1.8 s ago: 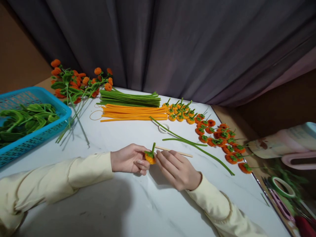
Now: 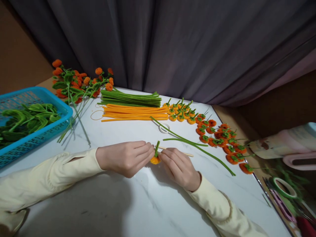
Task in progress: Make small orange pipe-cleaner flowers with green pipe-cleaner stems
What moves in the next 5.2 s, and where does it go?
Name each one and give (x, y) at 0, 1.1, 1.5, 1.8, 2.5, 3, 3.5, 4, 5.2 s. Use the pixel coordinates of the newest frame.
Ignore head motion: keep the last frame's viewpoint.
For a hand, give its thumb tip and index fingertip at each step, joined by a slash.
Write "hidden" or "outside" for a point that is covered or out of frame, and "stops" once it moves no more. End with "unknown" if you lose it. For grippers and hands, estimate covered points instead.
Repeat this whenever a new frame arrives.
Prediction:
left hand: (152, 161)/(156, 164) (157, 156)/(163, 159) (155, 155)/(164, 152) (156, 162)/(161, 152) (156, 157)/(154, 153) (155, 150)/(154, 150) (157, 160)/(155, 154) (157, 164)/(154, 159) (157, 157)/(153, 148)
right hand: (163, 161)/(157, 156) (160, 161)/(157, 163) (161, 155)/(161, 160) (160, 155)/(161, 159) (161, 155)/(162, 164) (162, 156)/(162, 164) (160, 156)/(160, 164) (159, 157)/(156, 153) (163, 156)/(154, 158)

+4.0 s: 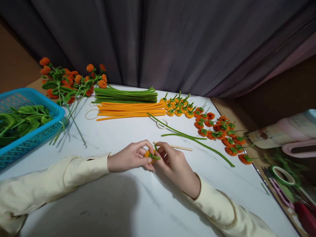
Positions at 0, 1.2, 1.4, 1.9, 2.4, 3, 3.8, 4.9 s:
left hand: (155, 160)/(152, 155) (154, 153)/(150, 145) (154, 151)/(150, 145) (150, 150)/(152, 148) (150, 149)/(153, 147) (150, 152)/(151, 148) (152, 146)/(153, 144) (154, 157)/(152, 150)
right hand: (157, 153)/(154, 150) (161, 153)/(152, 154) (157, 151)/(154, 149) (156, 153)/(150, 150) (161, 151)/(154, 149) (164, 156)/(154, 154) (162, 158)/(159, 157) (161, 163)/(161, 162)

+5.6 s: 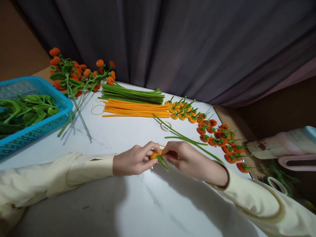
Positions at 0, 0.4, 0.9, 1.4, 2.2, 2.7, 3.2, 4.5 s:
small orange pipe-cleaner flower with green stem: (158, 156) (158, 152) (157, 158) (157, 143) (155, 143) (156, 158) (159, 144) (158, 147)
left hand: (156, 160)/(158, 155) (161, 155)/(156, 147) (161, 162)/(157, 154) (155, 140)/(146, 151) (158, 139)/(154, 144) (154, 156)/(155, 160) (157, 151)/(159, 143) (155, 138)/(158, 142)
right hand: (168, 155)/(164, 161) (170, 152)/(165, 157) (163, 161)/(162, 160) (170, 148)/(161, 149) (167, 149)/(157, 149) (168, 155)/(162, 157) (169, 147)/(163, 148) (168, 146)/(165, 149)

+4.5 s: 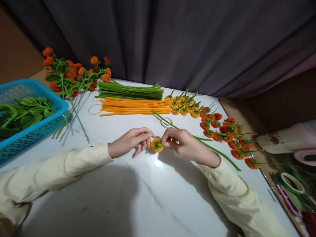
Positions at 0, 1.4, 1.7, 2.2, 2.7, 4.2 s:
small orange pipe-cleaner flower with green stem: (157, 145) (155, 151) (155, 153) (155, 149) stops
left hand: (153, 136)/(157, 140) (158, 146)/(164, 142) (159, 151)/(160, 153) (157, 147)/(159, 145) (158, 148)/(159, 147) (159, 154)/(162, 147)
right hand: (168, 144)/(165, 147) (162, 153)/(161, 154) (162, 150)/(159, 154) (154, 154)/(156, 153) (167, 152)/(160, 157) (168, 159)/(160, 158)

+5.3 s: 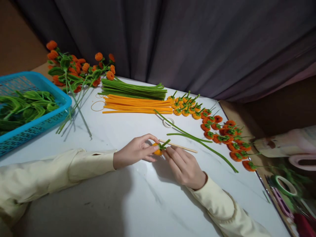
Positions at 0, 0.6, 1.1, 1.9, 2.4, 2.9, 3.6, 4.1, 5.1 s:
small orange pipe-cleaner flower with green stem: (159, 149) (158, 149) (158, 149) (160, 150) (160, 152) (161, 154) (158, 156) (156, 155) (159, 159)
left hand: (162, 146)/(159, 145) (163, 146)/(158, 146) (161, 149)/(158, 147) (162, 150)/(161, 145) (164, 157)/(161, 150) (163, 155)/(160, 151) (162, 152)/(160, 152) (155, 162)/(159, 161) (162, 156)/(160, 154)
right hand: (167, 158)/(162, 155) (167, 159)/(162, 154) (165, 158)/(160, 155) (172, 152)/(164, 155) (171, 156)/(163, 158) (173, 154)/(166, 156) (170, 164)/(164, 159) (169, 156)/(163, 161) (174, 167)/(165, 164)

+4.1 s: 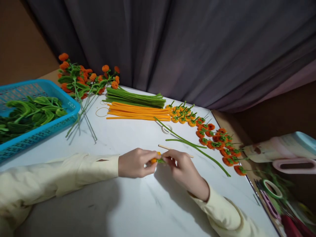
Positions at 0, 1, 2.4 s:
left hand: (155, 165)/(160, 164) (162, 158)/(161, 157) (156, 165)/(161, 164)
right hand: (168, 160)/(163, 164) (173, 168)/(165, 167) (164, 167)/(166, 171)

